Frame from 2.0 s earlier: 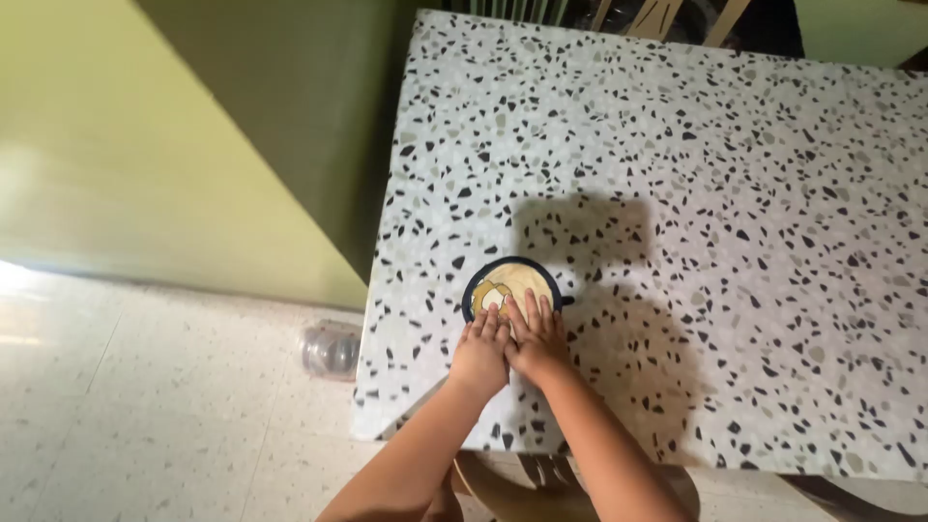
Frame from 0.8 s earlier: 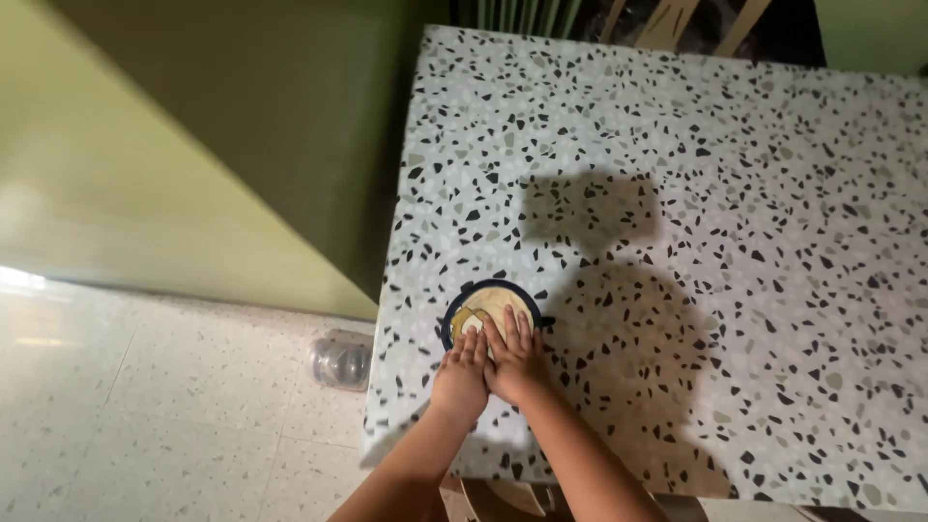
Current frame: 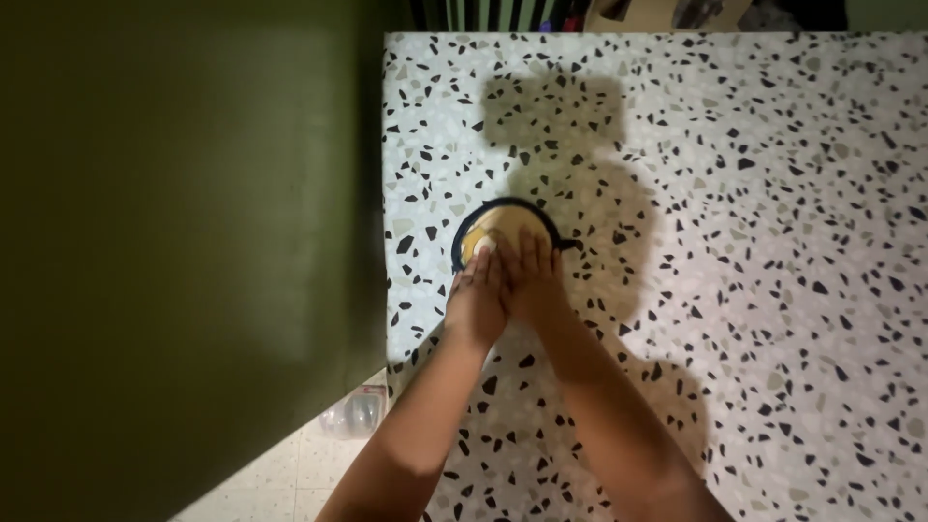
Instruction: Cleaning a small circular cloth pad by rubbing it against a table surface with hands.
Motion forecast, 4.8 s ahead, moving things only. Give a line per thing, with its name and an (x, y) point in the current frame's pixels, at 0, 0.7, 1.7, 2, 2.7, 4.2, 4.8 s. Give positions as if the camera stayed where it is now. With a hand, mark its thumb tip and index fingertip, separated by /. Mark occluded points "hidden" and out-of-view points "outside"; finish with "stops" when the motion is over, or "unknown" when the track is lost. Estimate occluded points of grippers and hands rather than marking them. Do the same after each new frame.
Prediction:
round beige cloth pad with dark blue trim: (506, 248) (568, 208) (471, 391) (462, 495) outside (382, 298) (381, 214)
left hand: (497, 291)/(492, 255) (560, 249)/(555, 219) (474, 446)/(459, 408) outside/(451, 517) outside (381, 339)/(371, 307) (379, 253)/(372, 226)
right hand: (500, 280)/(504, 235) (561, 240)/(565, 199) (476, 432)/(464, 383) outside/(454, 489) outside (380, 328)/(373, 288) (382, 248)/(377, 206)

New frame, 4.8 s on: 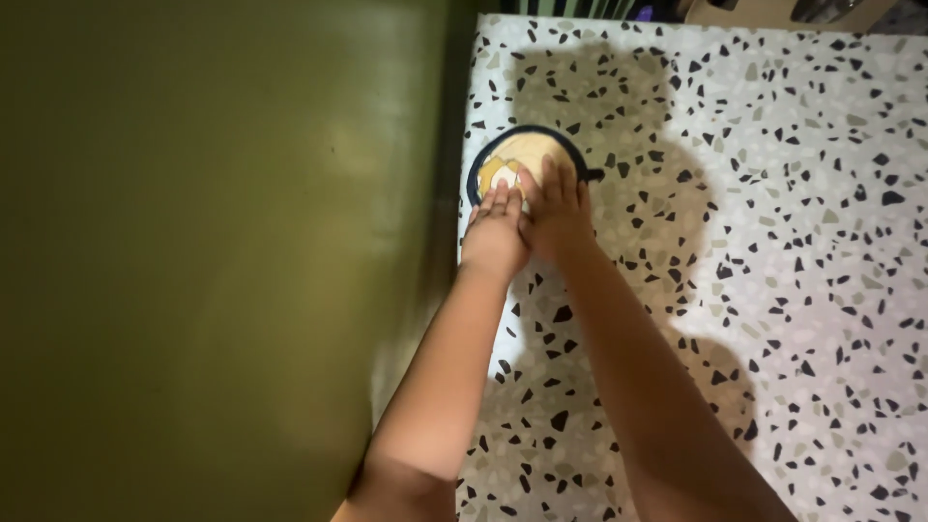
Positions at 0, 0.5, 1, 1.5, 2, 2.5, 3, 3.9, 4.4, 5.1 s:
round beige cloth pad with dark blue trim: (528, 178) (521, 183) (526, 264) (514, 434) outside outside outside outside outside outside
left hand: (520, 222)/(514, 190) (513, 226)/(505, 195) (517, 308)/(508, 273) (513, 486)/(499, 445) outside outside outside outside outside outside
right hand: (521, 217)/(524, 168) (514, 224)/(515, 174) (518, 302)/(518, 255) (512, 476)/(507, 424) outside outside outside outside outside outside/(621, 509)

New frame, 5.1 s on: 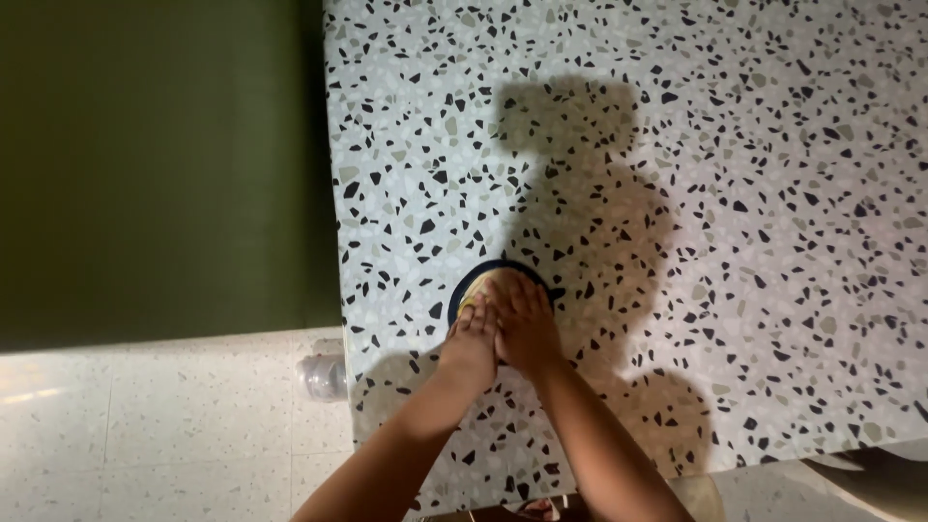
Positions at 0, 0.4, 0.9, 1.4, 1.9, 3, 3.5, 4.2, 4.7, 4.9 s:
round beige cloth pad with dark blue trim: (500, 309) (520, 283) (552, 341) (575, 398) (583, 377) (581, 182) (598, 211) (676, 338) (652, 268) (638, 230)
left hand: (488, 350)/(486, 303) (505, 326)/(511, 279) (542, 384)/(541, 335) (572, 452)/(565, 396) (584, 423)/(574, 375) (588, 213)/(570, 177) (597, 247)/(588, 209) (673, 387)/(661, 341) (665, 326)/(644, 272) (648, 270)/(628, 232)
right hand: (493, 318)/(491, 280) (511, 292)/(515, 255) (551, 360)/(548, 320) (573, 419)/(569, 373) (579, 397)/(575, 352) (583, 191)/(570, 159) (602, 227)/(591, 190) (671, 357)/(682, 320) (651, 284)/(640, 249) (645, 246)/(628, 210)

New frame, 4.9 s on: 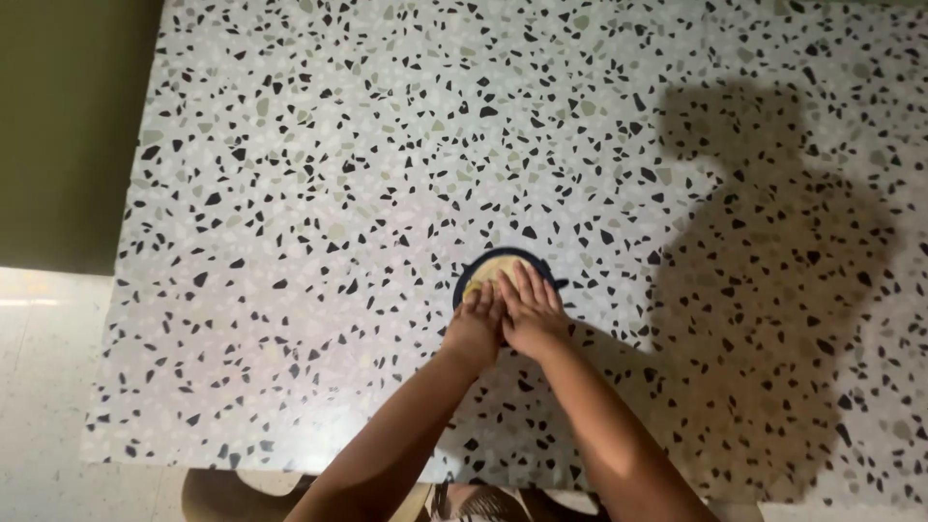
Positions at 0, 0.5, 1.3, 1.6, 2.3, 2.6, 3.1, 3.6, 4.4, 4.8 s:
round beige cloth pad with dark blue trim: (506, 294) (516, 214) (548, 332) (535, 402) (546, 339) (574, 265) (617, 169) (611, 154) (573, 331) (549, 408)
left hand: (498, 341)/(499, 292) (507, 262)/(509, 213) (520, 373)/(540, 330) (502, 445)/(527, 398) (521, 377)/(540, 338) (554, 309)/(571, 264) (610, 195)/(615, 166) (605, 182)/(609, 151) (553, 376)/(568, 329) (526, 470)/(545, 410)
right hand: (504, 314)/(502, 270) (514, 232)/(512, 189) (532, 354)/(552, 314) (516, 430)/(542, 390) (528, 363)/(554, 322) (563, 284)/(581, 246) (609, 188)/(622, 149) (604, 169)/(616, 136) (561, 350)/(582, 310) (539, 433)/(559, 387)

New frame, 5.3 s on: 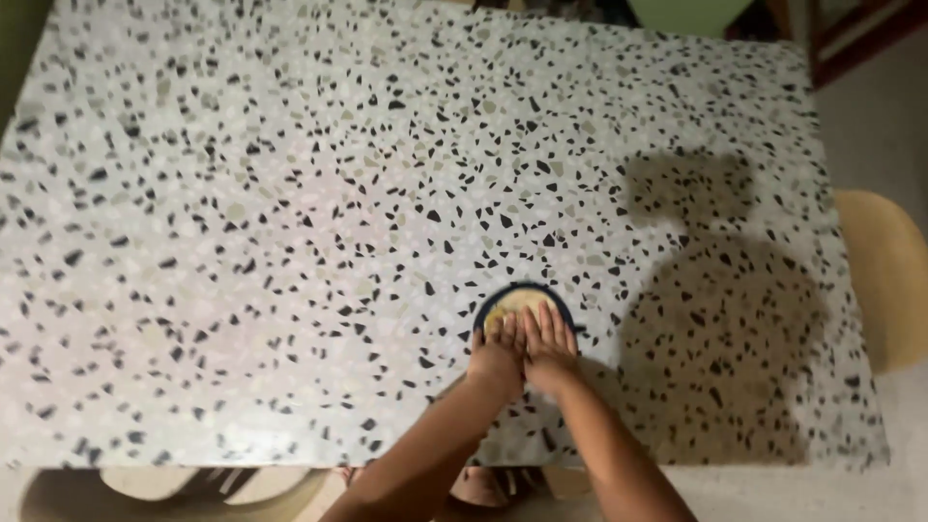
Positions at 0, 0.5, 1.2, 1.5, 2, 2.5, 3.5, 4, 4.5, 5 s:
round beige cloth pad with dark blue trim: (525, 326) (518, 216) (510, 199) (521, 259) (522, 381) (525, 388) (540, 157) (557, 94) (652, 134) (669, 197)
left hand: (517, 376)/(521, 325) (526, 257)/(515, 211) (521, 248)/(505, 199) (527, 304)/(516, 258) (517, 432)/(517, 381) (525, 447)/(520, 389) (560, 194)/(535, 150) (569, 130)/(553, 88) (653, 165)/(651, 126) (664, 228)/(669, 191)
right hand: (520, 344)/(529, 308) (520, 233)/(515, 197) (509, 220)/(507, 181) (520, 279)/(520, 240) (522, 406)/(526, 361) (525, 413)/(528, 367) (541, 176)/(535, 140) (558, 114)/(557, 77) (650, 150)/(657, 118) (666, 218)/(676, 185)

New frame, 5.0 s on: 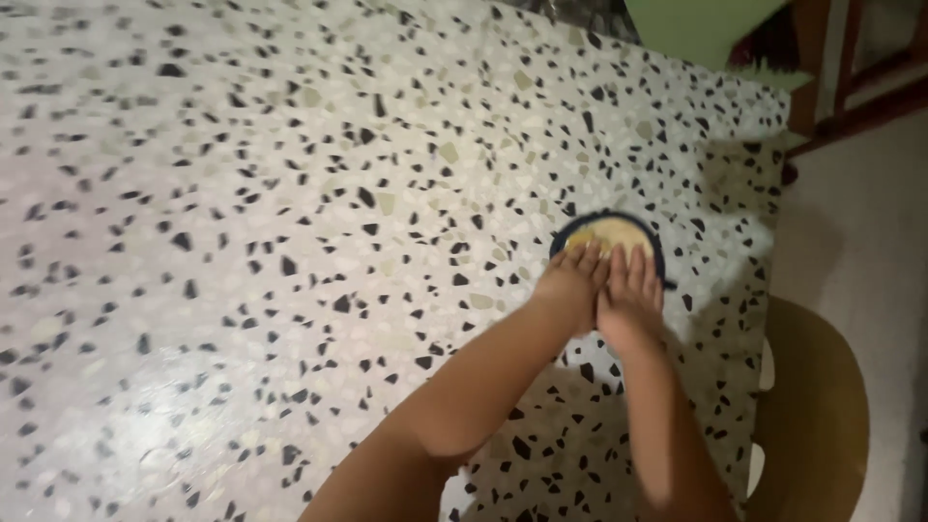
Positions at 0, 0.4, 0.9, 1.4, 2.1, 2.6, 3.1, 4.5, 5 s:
round beige cloth pad with dark blue trim: (608, 261) (540, 340) (532, 281) (527, 209) (640, 261) (534, 378) (423, 352) (708, 331) outside
left hand: (593, 302)/(607, 254) (512, 394)/(530, 342) (506, 304)/(514, 272) (512, 225)/(518, 199) (627, 279)/(642, 242) (509, 408)/(524, 364) (416, 408)/(407, 351) (691, 353)/(708, 317) outside/(580, 518)
right hand: (602, 284)/(620, 245) (535, 370)/(546, 321) (505, 291)/(525, 246) (508, 219)/(520, 171) (626, 279)/(653, 240) (519, 399)/(540, 349) (422, 382)/(414, 322) (695, 348)/(720, 306) outside/(603, 512)

